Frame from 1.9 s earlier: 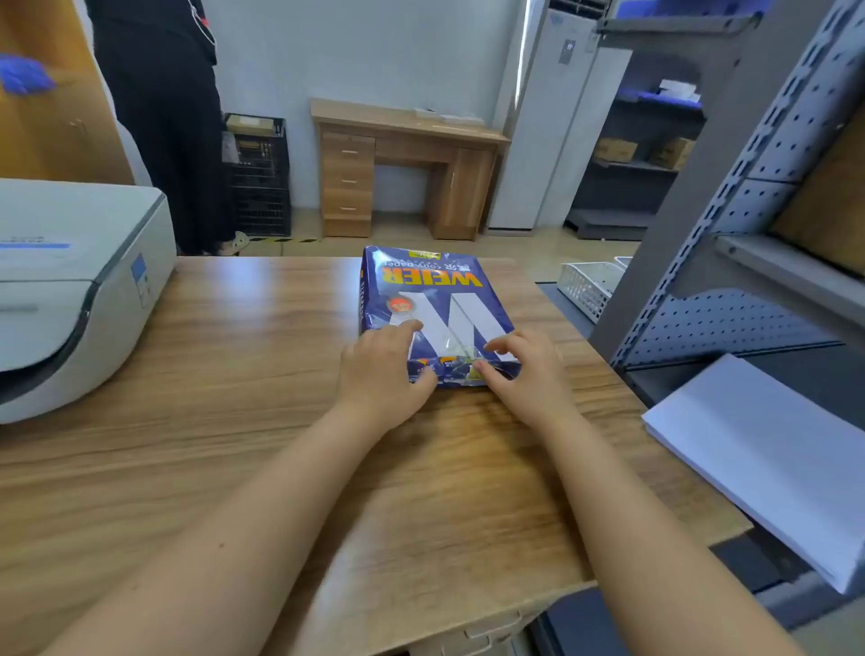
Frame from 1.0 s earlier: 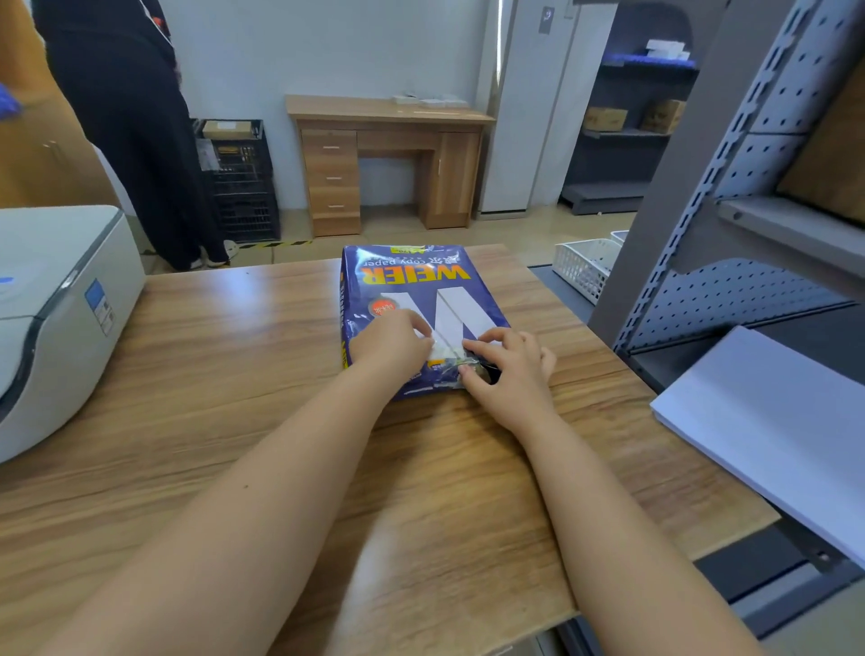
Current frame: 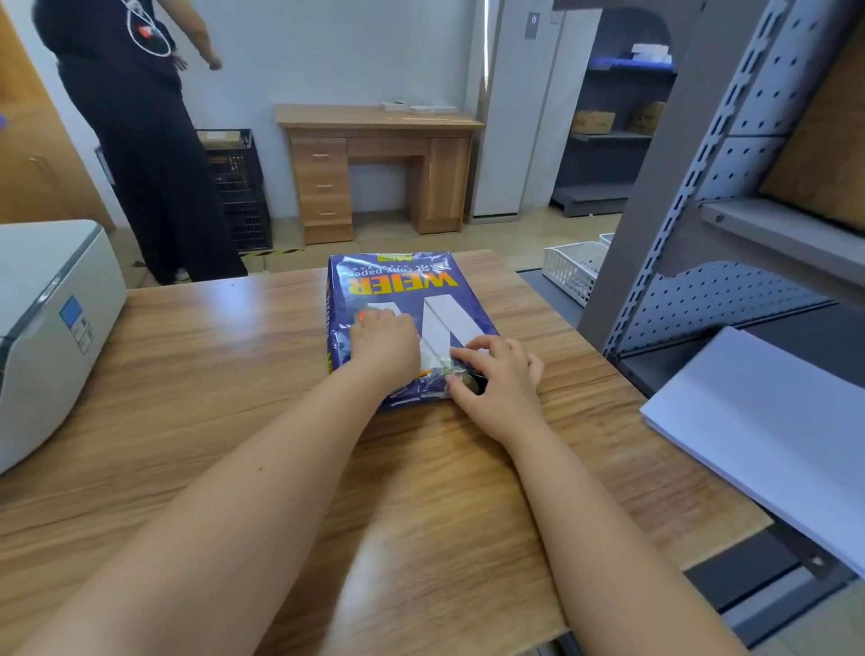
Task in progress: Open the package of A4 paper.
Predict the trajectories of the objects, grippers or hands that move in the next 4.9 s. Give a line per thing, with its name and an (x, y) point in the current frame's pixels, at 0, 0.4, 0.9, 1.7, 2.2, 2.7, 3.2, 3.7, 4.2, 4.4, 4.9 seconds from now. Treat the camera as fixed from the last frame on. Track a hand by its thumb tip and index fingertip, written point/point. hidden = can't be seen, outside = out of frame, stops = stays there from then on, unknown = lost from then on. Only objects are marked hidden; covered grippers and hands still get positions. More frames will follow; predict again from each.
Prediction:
blue A4 paper package: (408, 322) (409, 326) (410, 327) (409, 331) (412, 337) (417, 339) (419, 341) (418, 345) (418, 341) (416, 335) (410, 334)
left hand: (404, 342)/(396, 326) (425, 339)/(433, 354) (435, 332)/(438, 346) (438, 379)/(448, 373) (437, 393)/(446, 378) (442, 416)/(452, 407) (450, 429)/(464, 419) (461, 470)/(460, 426) (411, 434)/(422, 407) (407, 425)/(410, 368) (379, 391)/(401, 355)
right hand: (447, 374)/(448, 352) (450, 375)/(450, 351) (459, 364)/(457, 360) (474, 371)/(465, 368) (472, 400)/(461, 386) (476, 408)/(463, 398) (479, 407)/(484, 431) (493, 400)/(481, 417) (477, 415)/(488, 438) (484, 406)/(492, 431) (476, 403)/(467, 377)

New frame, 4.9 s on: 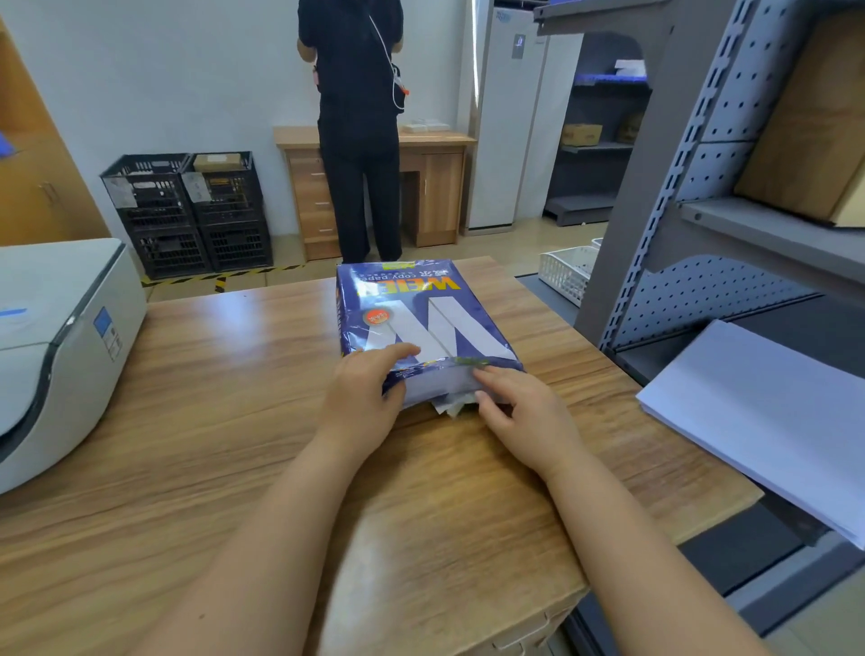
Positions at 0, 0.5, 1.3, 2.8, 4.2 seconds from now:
left hand: (393, 385)/(412, 351) (397, 393)/(427, 386) (426, 369)/(427, 368) (422, 372)/(432, 361) (420, 370)/(431, 360)
right hand: (482, 394)/(473, 370) (474, 373)/(461, 372) (457, 370)/(454, 370) (457, 359)/(452, 358) (457, 357)/(461, 355)

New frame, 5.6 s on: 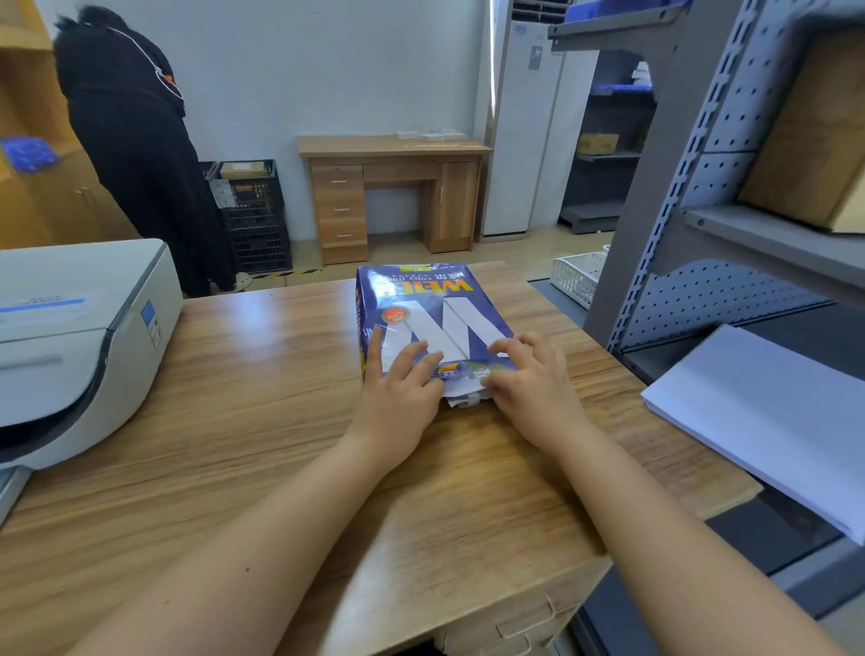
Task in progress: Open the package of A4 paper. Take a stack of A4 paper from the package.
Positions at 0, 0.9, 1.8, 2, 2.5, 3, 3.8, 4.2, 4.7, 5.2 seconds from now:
thin stack of white A4 paper: (462, 387) (481, 430) (475, 435) (477, 431) (484, 435) (489, 452) (505, 504) (521, 557) (543, 568) (507, 511)
left hand: (420, 386)/(422, 391) (456, 479)/(454, 480) (372, 425)/(392, 419) (387, 436)/(400, 416) (392, 466)/(400, 429) (393, 492)/(399, 449) (394, 560)/(402, 492) (392, 607)/(408, 543) (403, 614)/(420, 562) (363, 548)/(374, 500)
right hand: (495, 389)/(497, 393) (561, 417)/(552, 393) (551, 419)/(543, 402) (548, 416)/(545, 401) (560, 433)/(555, 413) (573, 443)/(565, 437) (618, 514)/(609, 494) (652, 570)/(637, 555) (680, 602)/(666, 580) (655, 551)/(636, 505)

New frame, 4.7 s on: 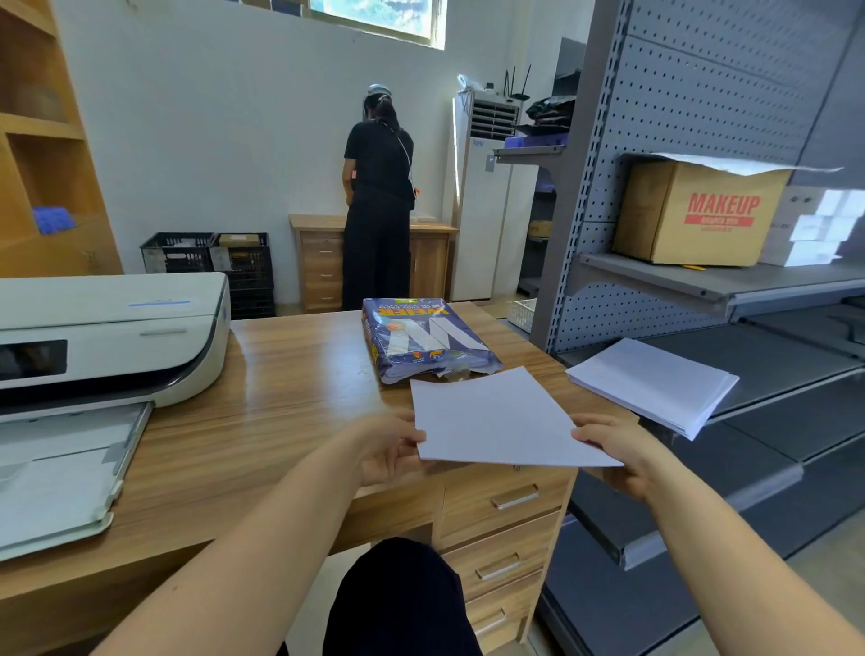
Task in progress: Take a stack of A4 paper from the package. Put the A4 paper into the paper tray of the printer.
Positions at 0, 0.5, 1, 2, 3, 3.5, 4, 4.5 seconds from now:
thin stack of white A4 paper: (499, 419) (479, 381) (419, 374) (248, 375) outside outside outside outside
left hand: (424, 439)/(431, 424) (403, 401)/(408, 376) (342, 387)/(346, 361) (141, 417)/(153, 380) outside outside outside outside
right hand: (573, 436)/(564, 424) (553, 397)/(544, 380) (488, 382)/(481, 366) (324, 390)/(320, 368) (88, 527)/(93, 492) (48, 552)/(70, 515) (61, 531)/(81, 512) (65, 514)/(83, 504)

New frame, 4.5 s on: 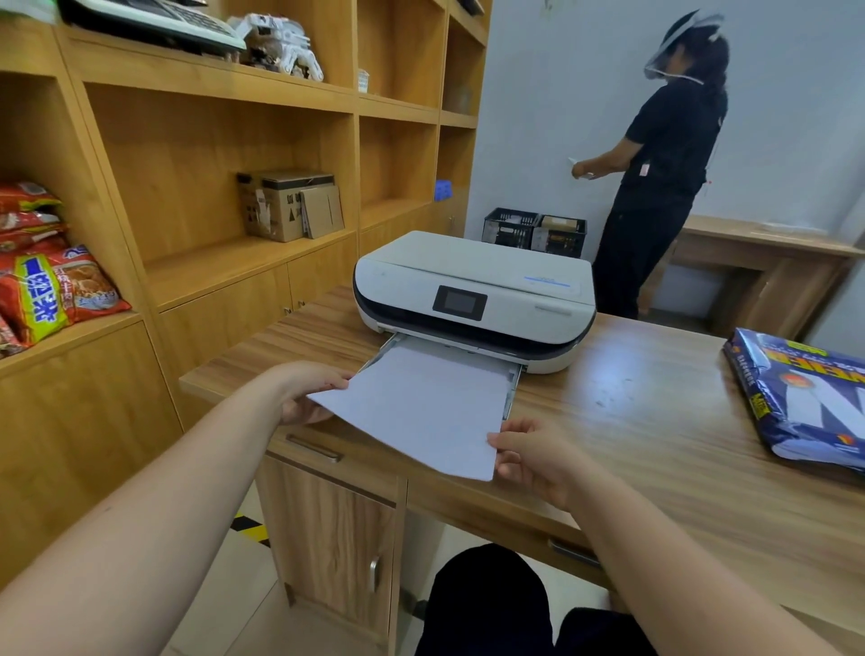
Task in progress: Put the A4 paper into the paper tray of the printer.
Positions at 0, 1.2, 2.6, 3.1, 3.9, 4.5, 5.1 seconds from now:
thin stack of white A4 paper: (422, 402) (439, 383) stops
left hand: (344, 395)/(358, 387) (355, 387)/(368, 379) (344, 380)/(348, 387) (337, 327)/(362, 333) (345, 306)/(377, 332) (337, 308)/(372, 326) (348, 312)/(376, 329)
right hand: (485, 439)/(490, 435) (483, 440)/(493, 408) (490, 438)/(498, 409) (534, 385)/(528, 376) (546, 366)/(529, 368) stops

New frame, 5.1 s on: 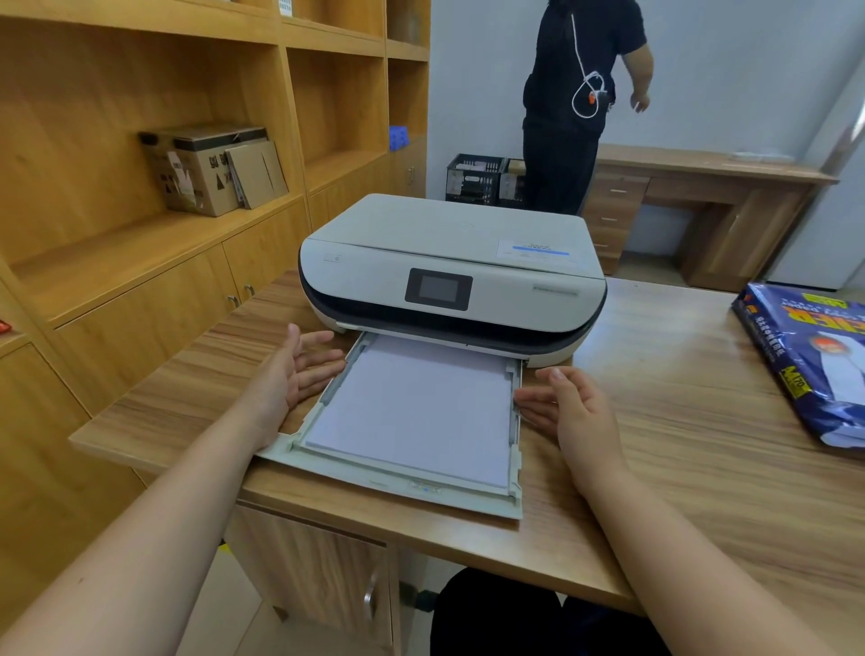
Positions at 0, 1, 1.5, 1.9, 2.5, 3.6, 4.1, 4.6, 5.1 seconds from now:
thin stack of white A4 paper: (420, 408) (420, 408) (422, 410) (422, 410) (425, 403) (445, 365) (452, 355) hidden hidden
printer paper tray: (415, 421) (415, 421) (418, 421) (418, 421) (422, 412) (441, 373) (449, 362) (455, 354) (456, 351)
left hand: (293, 322)/(336, 337) (355, 350)/(358, 332) (404, 491)/(404, 395) (398, 498)/(399, 391) (407, 465)/(410, 370) (440, 391)/(423, 308) (440, 364)/(424, 286) (443, 356)/(441, 260) (443, 349)/(440, 260)
right hand: (552, 374)/(533, 377) (509, 389)/(508, 360) (438, 502)/(436, 408) (441, 507)/(447, 410) (446, 482)/(438, 411) (476, 395)/(488, 338) (483, 385)/(495, 332) (481, 356)/(493, 281) (485, 355)/(491, 283)

